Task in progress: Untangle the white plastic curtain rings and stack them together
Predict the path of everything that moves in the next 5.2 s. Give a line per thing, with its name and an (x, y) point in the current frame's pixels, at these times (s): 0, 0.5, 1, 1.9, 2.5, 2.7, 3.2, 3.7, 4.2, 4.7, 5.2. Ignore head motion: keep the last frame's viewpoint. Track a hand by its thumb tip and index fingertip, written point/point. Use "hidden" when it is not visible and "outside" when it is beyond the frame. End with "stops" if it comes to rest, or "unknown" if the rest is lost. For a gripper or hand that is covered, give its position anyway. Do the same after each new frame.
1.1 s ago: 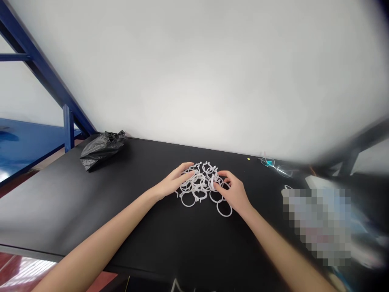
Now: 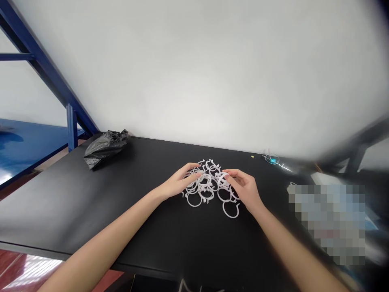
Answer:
white plastic curtain ring: (224, 178) (225, 175) (229, 173) (217, 186) (232, 186) (228, 191) (218, 180) (214, 175) (218, 182) (220, 182) (218, 189)
left hand: (201, 172)/(202, 166) (201, 172)/(202, 167) (200, 169)/(202, 166) (214, 191)/(215, 184) (201, 173)/(200, 172) (208, 179)/(209, 179) (199, 168)/(202, 162) (197, 168)/(203, 161) (204, 173)/(213, 172) (212, 184)/(216, 177) (218, 194)/(217, 192)
right hand: (225, 174)/(225, 177) (226, 174)/(229, 183) (231, 169)/(227, 178) (224, 179)/(214, 182) (229, 178)/(232, 178) (226, 179)/(227, 183) (215, 183)/(209, 180) (216, 180)/(216, 180) (220, 192)/(218, 190) (219, 189)/(219, 191) (217, 196)/(221, 193)

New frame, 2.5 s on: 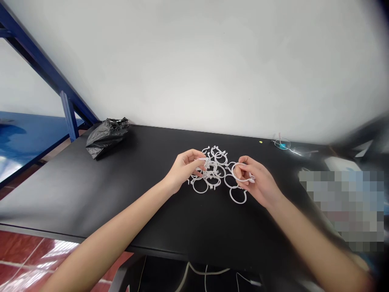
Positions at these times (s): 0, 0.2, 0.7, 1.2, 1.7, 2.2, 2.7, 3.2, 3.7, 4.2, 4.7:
white plastic curtain ring: (241, 173) (236, 178) (226, 167) (221, 162) (225, 168) (228, 169) (225, 176) (223, 171) (238, 160) (243, 159) (230, 178)
left hand: (207, 160)/(206, 160) (215, 166)/(216, 166) (205, 154)/(208, 149) (202, 155)/(209, 148) (211, 160)/(220, 159) (220, 171)/(224, 164) (226, 181)/(224, 180) (213, 173)/(218, 170) (208, 169)/(213, 167) (212, 183)/(210, 179) (221, 190)/(225, 163)
right hand: (238, 165)/(241, 165) (234, 166)/(235, 170) (222, 170)/(216, 167) (223, 167)/(223, 167) (228, 179)/(225, 177) (227, 177)/(227, 178) (224, 183)/(229, 181) (225, 175)/(229, 173) (243, 159)/(247, 160) (246, 161)/(252, 157) (233, 171)/(231, 171)

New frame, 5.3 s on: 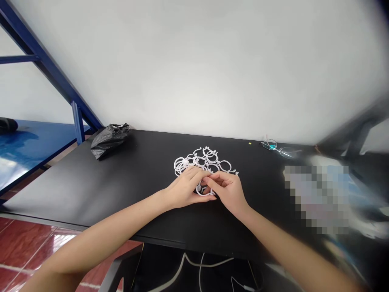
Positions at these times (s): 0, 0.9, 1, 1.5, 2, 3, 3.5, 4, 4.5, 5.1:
white plastic curtain ring: (204, 187) (199, 182) (199, 182) (198, 182) (167, 143) (159, 151) stops
white plastic curtain ring: hidden hidden hidden hidden hidden (181, 161) (195, 169) (191, 170) (188, 162) (196, 171)
left hand: (215, 198)/(212, 177) (202, 185)/(198, 180) (200, 180)/(198, 179) (198, 177)/(200, 182) (173, 145)/(171, 146) (184, 158)/(185, 161) (198, 161)/(202, 162) (195, 158)/(201, 159) (187, 153)/(193, 152) (197, 161)/(203, 162)
right hand: (205, 177)/(206, 184) (204, 186)/(200, 184) (204, 186)/(200, 184) (204, 184)/(198, 186) (225, 165)/(224, 156) (227, 165)/(222, 163) (220, 169)/(214, 169) (213, 171)/(211, 169) (217, 169)/(212, 160) (205, 178)/(202, 173)

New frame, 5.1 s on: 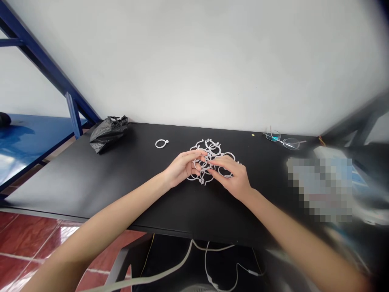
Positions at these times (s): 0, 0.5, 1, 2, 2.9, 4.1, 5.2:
white plastic curtain ring: (201, 163) (204, 172) (201, 178) (160, 140) (157, 150) stops
white plastic curtain ring: hidden hidden hidden hidden (186, 161) (202, 163) (204, 158)
left hand: (201, 153)/(207, 154) (210, 176)/(211, 173) (202, 176)/(202, 179) (174, 137)/(169, 144) (184, 159)/(186, 159) (202, 158)/(200, 158) (202, 155)/(198, 154)
right hand: (210, 170)/(207, 164) (209, 175)/(207, 175) (209, 183)/(199, 181) (228, 161)/(222, 156) (225, 163)/(219, 163) (209, 171)/(208, 161) (216, 165)/(211, 161)

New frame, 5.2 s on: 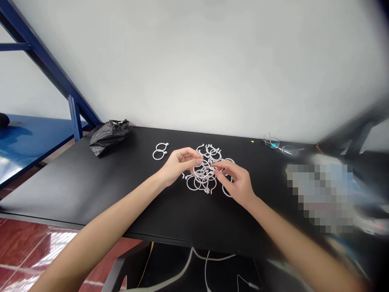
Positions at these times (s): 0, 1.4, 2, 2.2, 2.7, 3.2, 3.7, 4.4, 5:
white plastic curtain ring: (205, 165) (205, 179) (178, 149) (167, 145) (169, 148) (167, 155) stops
white plastic curtain ring: hidden hidden (188, 172) (188, 172) (188, 172) (188, 172) (193, 168) (202, 165) (204, 159)
left hand: (203, 162)/(199, 160) (205, 176)/(208, 179) (186, 145)/(184, 150) (176, 143)/(171, 147) (176, 145)/(172, 150) (185, 168)/(188, 169) (188, 168)/(192, 170) (199, 166)/(204, 158) (202, 153)/(202, 158)
right hand: (216, 172)/(212, 168) (210, 182)/(207, 180) (217, 174)/(217, 161) (221, 171)/(220, 163) (221, 171)/(216, 168) (221, 172)/(214, 171) (221, 173)/(214, 172) (207, 176)/(212, 166) (212, 172)/(210, 168)

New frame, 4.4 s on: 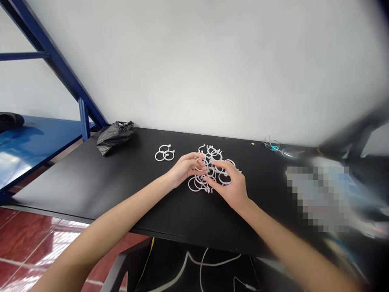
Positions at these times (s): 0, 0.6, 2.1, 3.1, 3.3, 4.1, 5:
white plastic curtain ring: (202, 165) (204, 158) (190, 153) (176, 147) stops
left hand: (199, 166)/(204, 159) (202, 154)/(202, 159) (201, 160)/(193, 154) (193, 158)/(193, 160) (196, 164)/(198, 164) (195, 163)/(199, 166) (199, 157)/(199, 158)
right hand: (207, 175)/(212, 166) (212, 172)/(210, 168) (221, 172)/(216, 166) (221, 170)/(213, 169) (221, 170)/(213, 169) (222, 170)/(215, 168) (203, 186)/(197, 186)

